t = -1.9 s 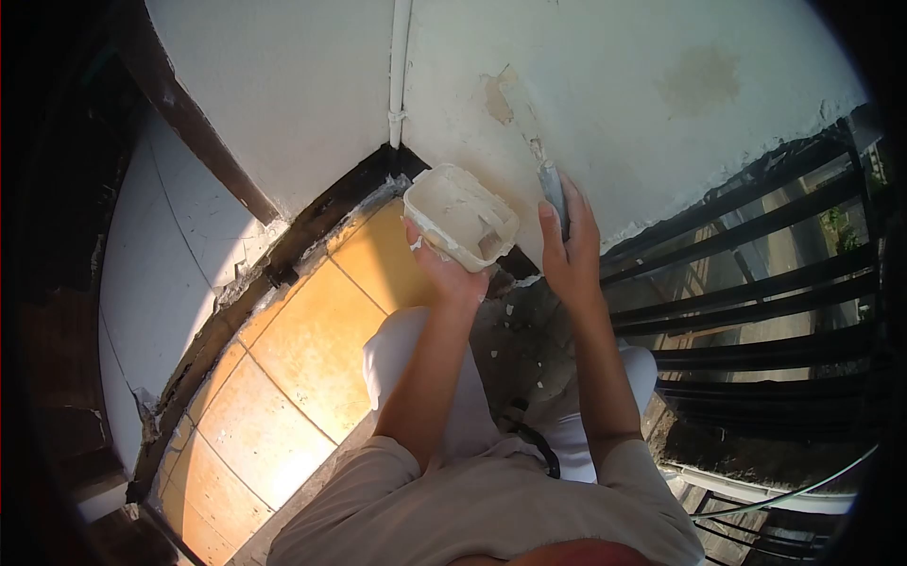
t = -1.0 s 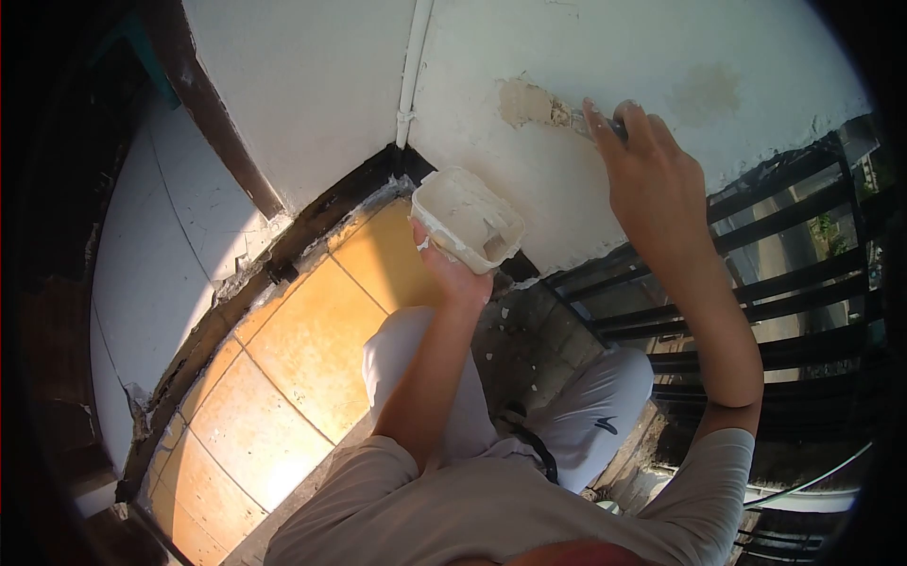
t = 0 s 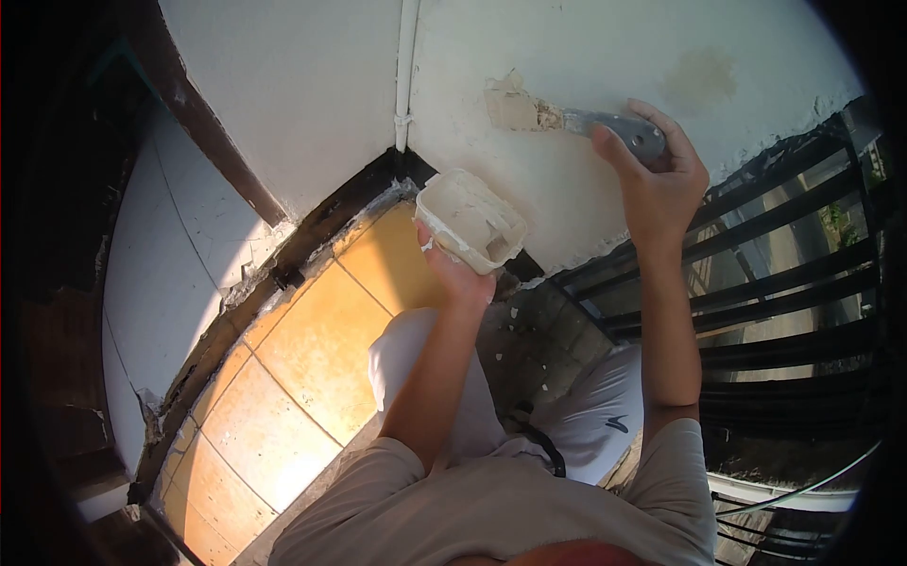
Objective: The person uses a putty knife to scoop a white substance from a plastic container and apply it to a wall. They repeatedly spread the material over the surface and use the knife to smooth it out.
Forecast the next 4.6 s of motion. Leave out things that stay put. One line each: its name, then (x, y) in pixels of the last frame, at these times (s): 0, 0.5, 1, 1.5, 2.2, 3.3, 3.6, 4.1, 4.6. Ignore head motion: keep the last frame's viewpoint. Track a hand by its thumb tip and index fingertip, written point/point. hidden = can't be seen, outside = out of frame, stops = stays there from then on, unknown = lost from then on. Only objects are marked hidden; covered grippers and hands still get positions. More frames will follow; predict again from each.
white plastic putty container: (472, 221) (471, 220) (472, 223) (474, 224) (473, 223) (475, 225) (477, 225) (479, 225) (493, 229)
gray-handled putty knife: (571, 122) (590, 86) (583, 89) (563, 94) (569, 40) (572, 36) (563, 57) (561, 63) (583, 70)
left hand: (416, 220)/(446, 189) (416, 220)/(447, 187) (413, 222)/(447, 189) (419, 221)/(449, 190) (419, 221)/(449, 192) (419, 224)/(452, 193) (420, 224)/(450, 194) (421, 224)/(449, 192) (440, 221)/(473, 192)
right hand: (603, 127)/(624, 108) (613, 93)/(651, 63) (601, 91)/(640, 59) (584, 80)/(613, 42) (595, 34)/outside (606, 28)/outside (590, 41)/(607, 9) (593, 43)/(613, 15) (609, 61)/(635, 28)

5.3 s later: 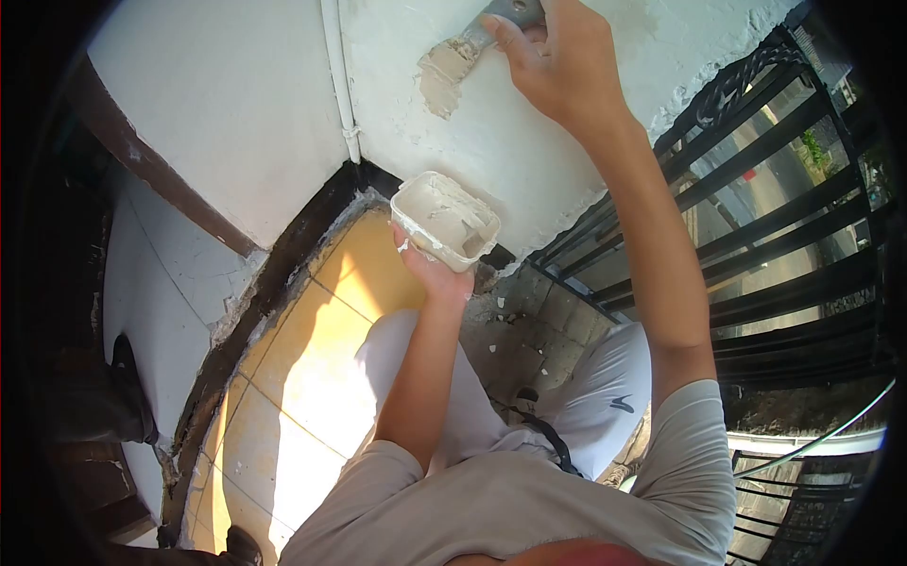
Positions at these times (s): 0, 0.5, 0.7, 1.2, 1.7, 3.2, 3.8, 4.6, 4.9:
white plastic putty container: (445, 221) (443, 220) (446, 220) (442, 223) (438, 223) (433, 228) (375, 276) (424, 245) (431, 239)
gray-handled putty knife: (478, 35) (472, 34) (470, 45) (474, 21) (466, 22) (469, 31) (454, 18) (476, 265) (479, 287)
left hand: (390, 223)/(421, 189) (389, 225)/(419, 189) (392, 224)/(424, 190) (387, 226)/(418, 191) (381, 229)/(412, 192) (384, 234)/(409, 201) (327, 295)/(346, 254) (367, 259)/(394, 217) (376, 259)/(399, 213)
right hand: (503, 21)/outside (494, 26)/outside (493, 28)/outside (503, 5)/outside (490, 8)/outside (473, 19)/(484, 4) outside (499, 290)/(515, 268) (490, 326)/(511, 296)

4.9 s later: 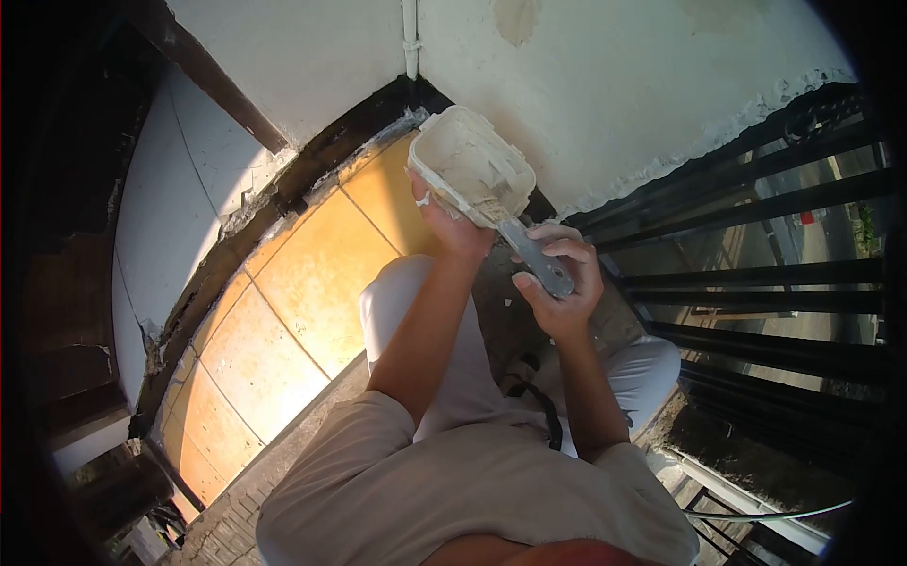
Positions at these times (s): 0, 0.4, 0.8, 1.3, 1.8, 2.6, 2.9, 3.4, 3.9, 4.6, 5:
gray-handled putty knife: (510, 228) (525, 232) (510, 221) (514, 228) (523, 229) (514, 220) (548, 216) (528, 212) (517, 212) (514, 208) (500, 215)
left hand: (405, 173)/(443, 132) (403, 176)/(438, 127) (398, 192)/(430, 126) unknown
right hand: (510, 274)/(543, 247) (526, 275)/(536, 259) (514, 266)/(518, 241) (519, 275)/(518, 249) (530, 276)/(529, 249) (521, 264)/(517, 239) (556, 250)/(560, 219) (537, 254)/(538, 224) (526, 249)/(525, 218) (517, 248)/(520, 216) (507, 254)/(505, 226)

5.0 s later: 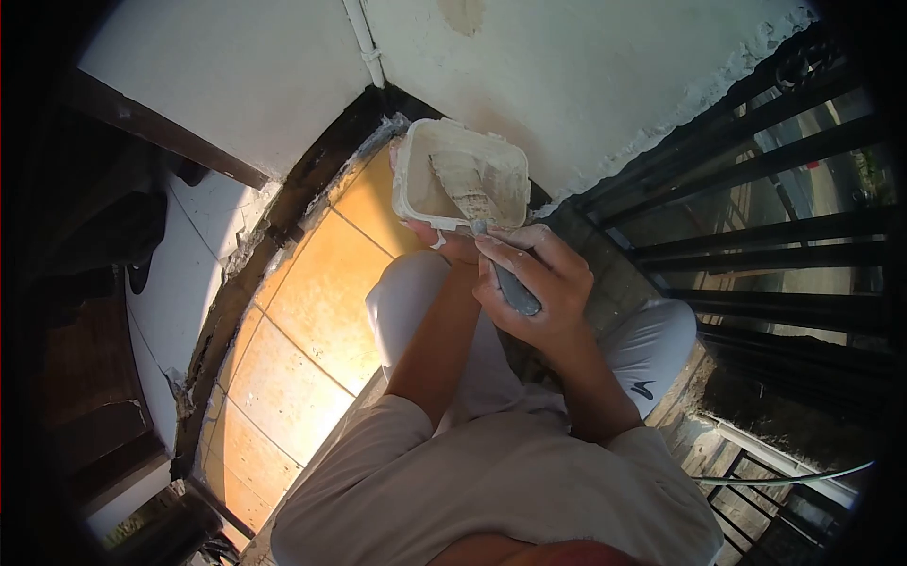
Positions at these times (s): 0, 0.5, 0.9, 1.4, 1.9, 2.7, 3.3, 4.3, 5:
white plastic putty container: (461, 175) (504, 189) (506, 187) (455, 169) (439, 167) (433, 165) (436, 166) hidden (435, 168)
gray-handled putty knife: (479, 226) (537, 234) (527, 228) (546, 199) (477, 96) (469, 67) (483, 56) (511, 65) (478, 61)
left hand: (397, 216)/(409, 142) (429, 226)/(444, 154) (435, 227)/(449, 152) (384, 209)/(403, 145) (370, 200)/(397, 141) stops
right hand: (494, 263)/(484, 238) (544, 273)/(547, 247) (543, 270)/(543, 243) (624, 204)/(595, 198) (490, 160)/(478, 135) (506, 120)/(475, 93) (507, 92)/(491, 78) (532, 92)/(531, 59) (500, 86)/(500, 57)

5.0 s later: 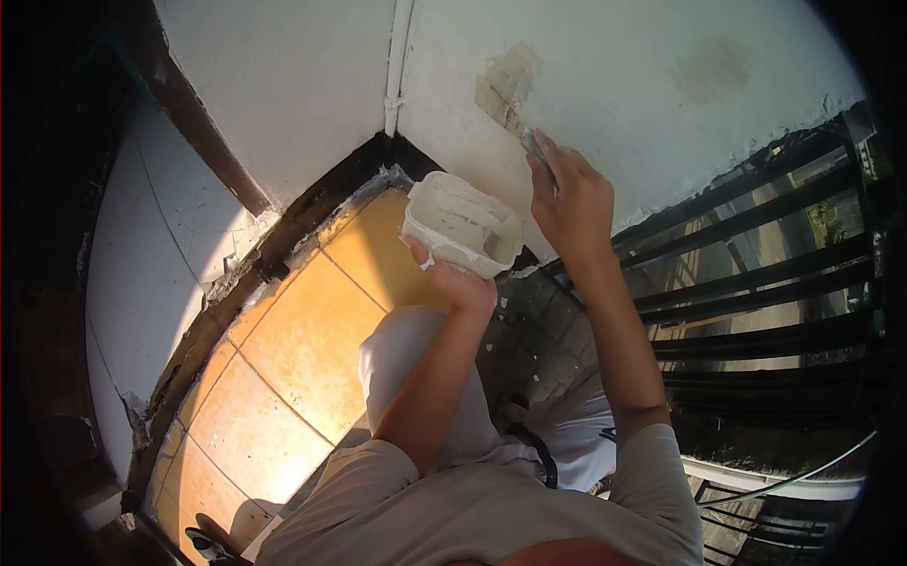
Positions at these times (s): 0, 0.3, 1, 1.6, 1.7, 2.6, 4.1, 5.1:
white plastic putty container: (462, 225) (461, 224) (460, 222) (459, 222) (459, 222) (459, 222) (342, 224) (383, 216)
gray-handled putty knife: (526, 137) (549, 141) (530, 66) (518, 58) (527, 36) (545, 53) (477, 115) (546, 73)
right hand: (541, 162)/(544, 137) (559, 168)/(567, 145) (519, 53)/(554, 53) (503, 27)/(537, 21) (521, 5)/(550, 2) (524, 50)/(547, 24) (453, 159)/(444, 143) (561, 37)/(555, 47)

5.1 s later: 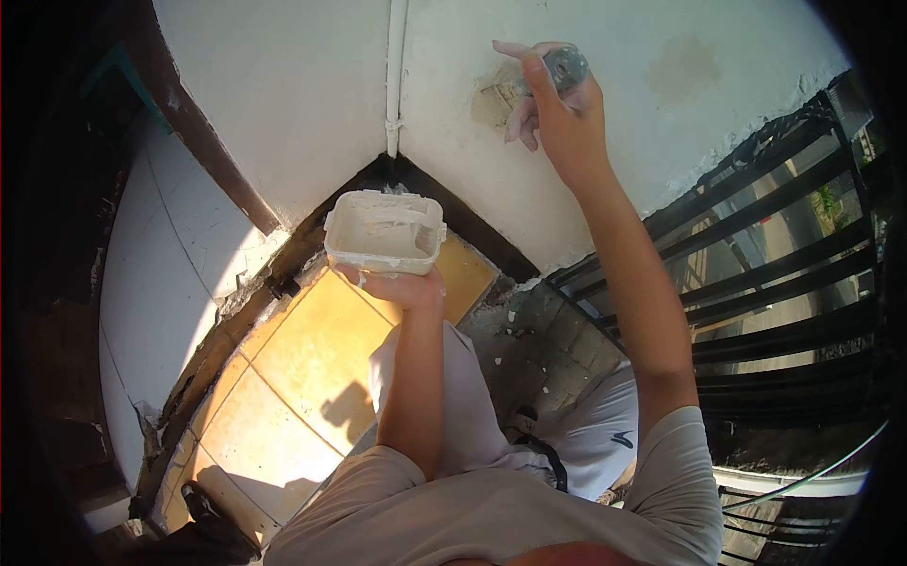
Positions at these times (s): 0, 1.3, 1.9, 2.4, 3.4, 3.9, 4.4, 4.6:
white plastic putty container: (384, 232) (390, 229) (393, 229) hidden hidden (407, 228) stops
gray-handled putty knife: (522, 89) (531, 83) (528, 106) (550, 94) (552, 82) (530, 91) (542, 80) (537, 87)
right hand: (531, 54)/(530, 63) (542, 66)/(566, 56) (545, 109)/(567, 95) (569, 93)/(593, 81) (573, 76)/(596, 63) (543, 75)/(559, 58) (556, 68)/(572, 56) (553, 74)/(572, 63)

